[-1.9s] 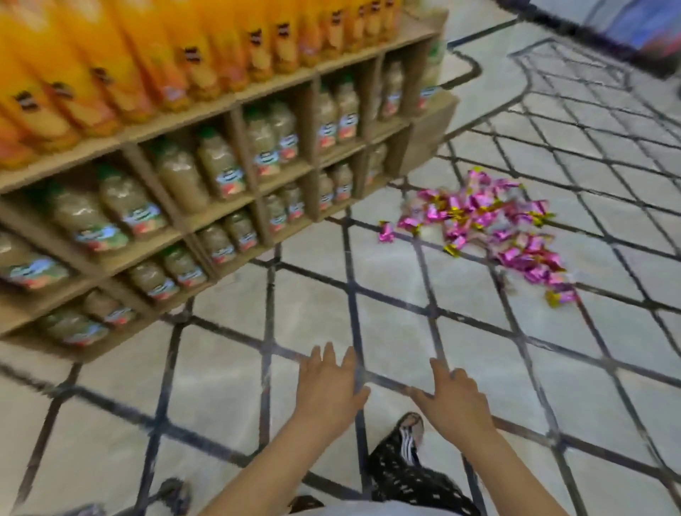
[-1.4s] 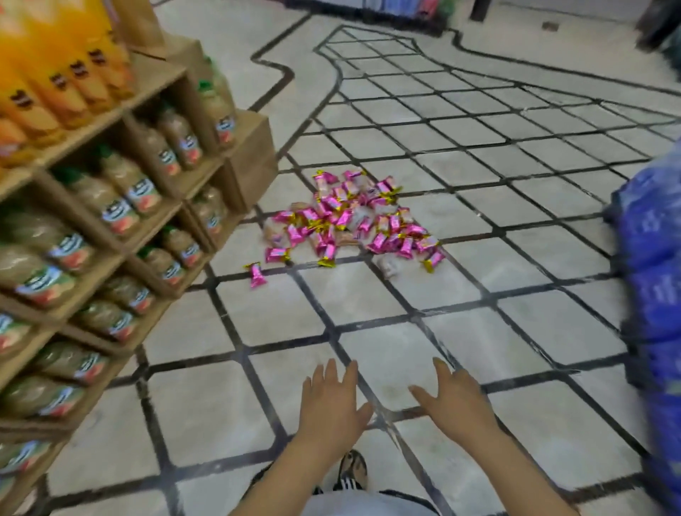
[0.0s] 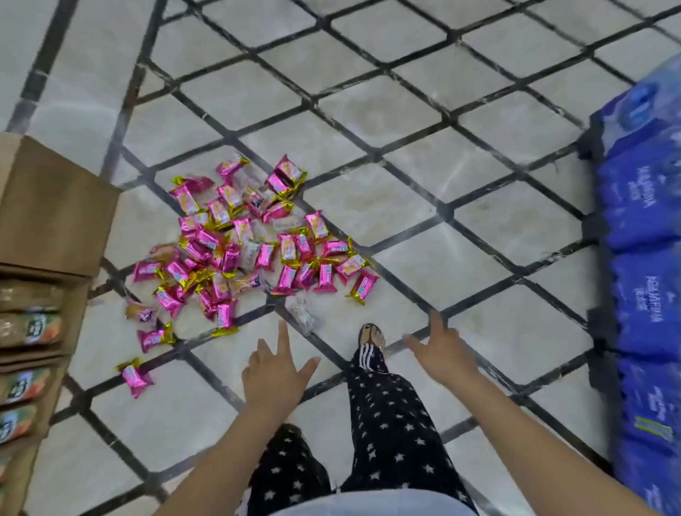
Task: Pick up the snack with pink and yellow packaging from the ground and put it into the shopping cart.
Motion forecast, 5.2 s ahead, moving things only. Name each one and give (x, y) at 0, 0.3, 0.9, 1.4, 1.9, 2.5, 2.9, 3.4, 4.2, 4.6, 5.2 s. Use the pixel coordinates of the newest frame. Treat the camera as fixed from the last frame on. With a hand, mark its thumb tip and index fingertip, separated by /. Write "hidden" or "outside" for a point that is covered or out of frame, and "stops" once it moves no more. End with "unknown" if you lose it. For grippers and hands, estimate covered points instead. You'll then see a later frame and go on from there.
clear-wrapped white snack: (301, 312) (301, 312) (298, 308) (298, 316) (288, 349) outside outside outside outside hidden hidden
pink and yellow snack packet: (363, 286) (363, 286) (362, 283) (374, 277) (351, 268) outside outside outside outside hidden hidden
left hand: (317, 354)/(280, 317) (311, 303)/(276, 285) (320, 310)/(296, 300) (321, 320)/(291, 302) (318, 346)/(267, 336) outside outside outside outside unknown
right hand: (404, 329)/(433, 308) (396, 278)/(422, 265) (351, 287)/(376, 274) (370, 289)/(377, 259) (351, 287)/(336, 239) outside outside outside outside unknown

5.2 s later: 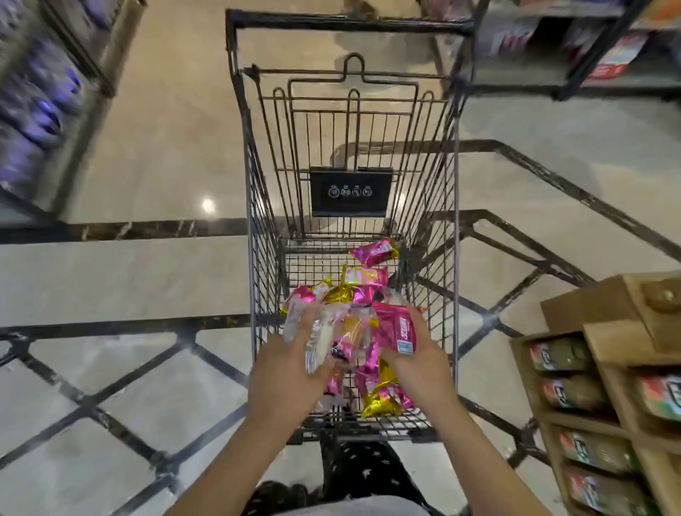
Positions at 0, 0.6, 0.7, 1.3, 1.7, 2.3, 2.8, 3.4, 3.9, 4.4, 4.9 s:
pink and yellow snack packet: (396, 330) (381, 353) (381, 353) hidden hidden hidden hidden hidden hidden hidden hidden
left hand: (331, 354)/(310, 298) (333, 354)/(325, 330) (337, 380)/(338, 348) outside outside outside unknown
right hand: (379, 346)/(397, 305) (380, 367)/(418, 348) (388, 401)/(429, 390) outside outside unknown

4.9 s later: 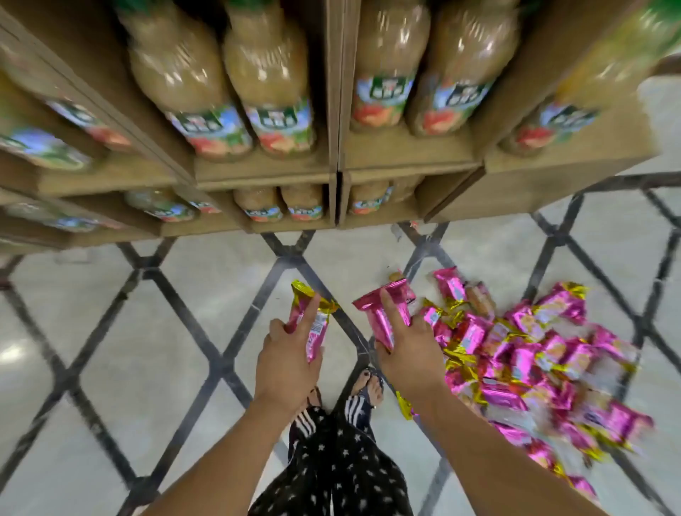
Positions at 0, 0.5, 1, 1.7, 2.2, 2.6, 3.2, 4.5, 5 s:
pink and yellow snack packet: (310, 319) outside outside hidden hidden hidden hidden hidden hidden
pink and yellow snack packet: (385, 309) (363, 461) outside outside hidden hidden hidden hidden hidden
left hand: (325, 344)/(313, 296) outside outside unknown
right hand: (374, 341)/(385, 288) (355, 514)/(364, 418) outside outside unknown

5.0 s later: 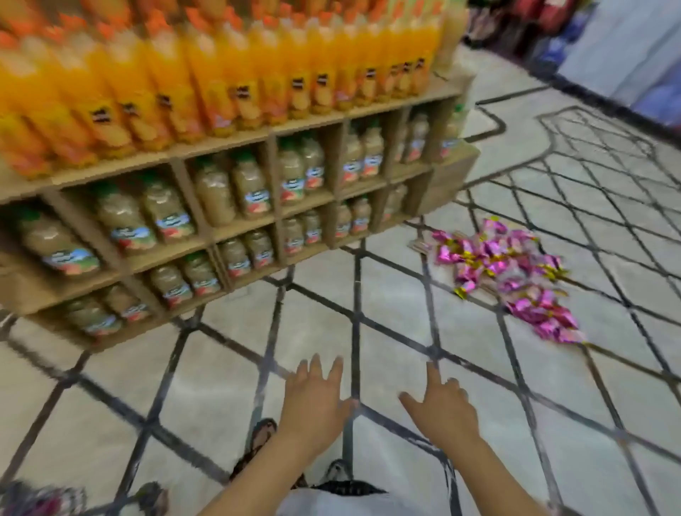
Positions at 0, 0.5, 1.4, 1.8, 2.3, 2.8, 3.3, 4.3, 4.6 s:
pink and yellow snack packet: hidden (546, 323) (546, 323) (546, 323) (546, 323) (546, 323) (546, 323) (561, 314) (592, 281)
pink and yellow snack packet: (570, 335) (570, 335) (570, 335) (570, 335) (570, 335) (570, 335) (570, 335) (582, 324) (617, 292)
left hand: (357, 394)/(338, 349) (419, 362)/(412, 323) (528, 288)/(515, 264) (590, 267)/(574, 247) (618, 223)/(608, 209) (642, 232)/(630, 219) (641, 273)/(618, 261) (561, 322)/(563, 304) (596, 290)/(597, 271)
right hand: (401, 385)/(433, 354) (475, 395)/(520, 394) (583, 325)/(613, 334) (642, 301)/(668, 310) (651, 252)/(673, 260) (680, 266)/outside outside (583, 333)/(581, 317) (617, 301)/(619, 283)

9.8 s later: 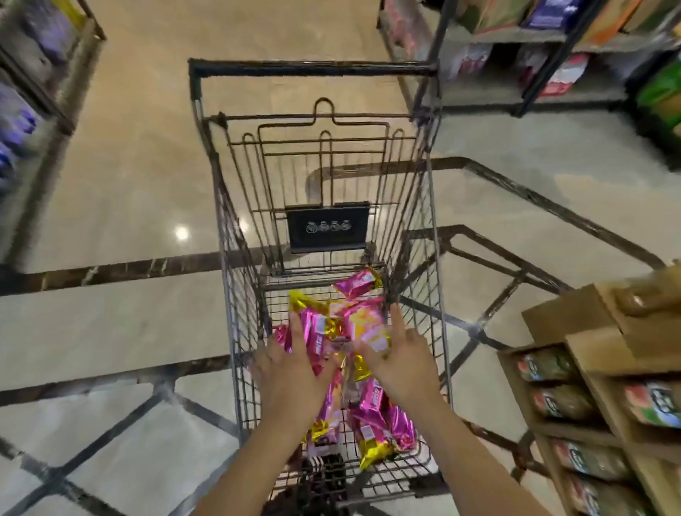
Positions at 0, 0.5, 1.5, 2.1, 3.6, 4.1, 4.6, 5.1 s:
left hand: (336, 351)/(291, 308) outside/(552, 503) outside outside outside outside outside unknown
right hand: (360, 336)/(396, 302) outside unknown

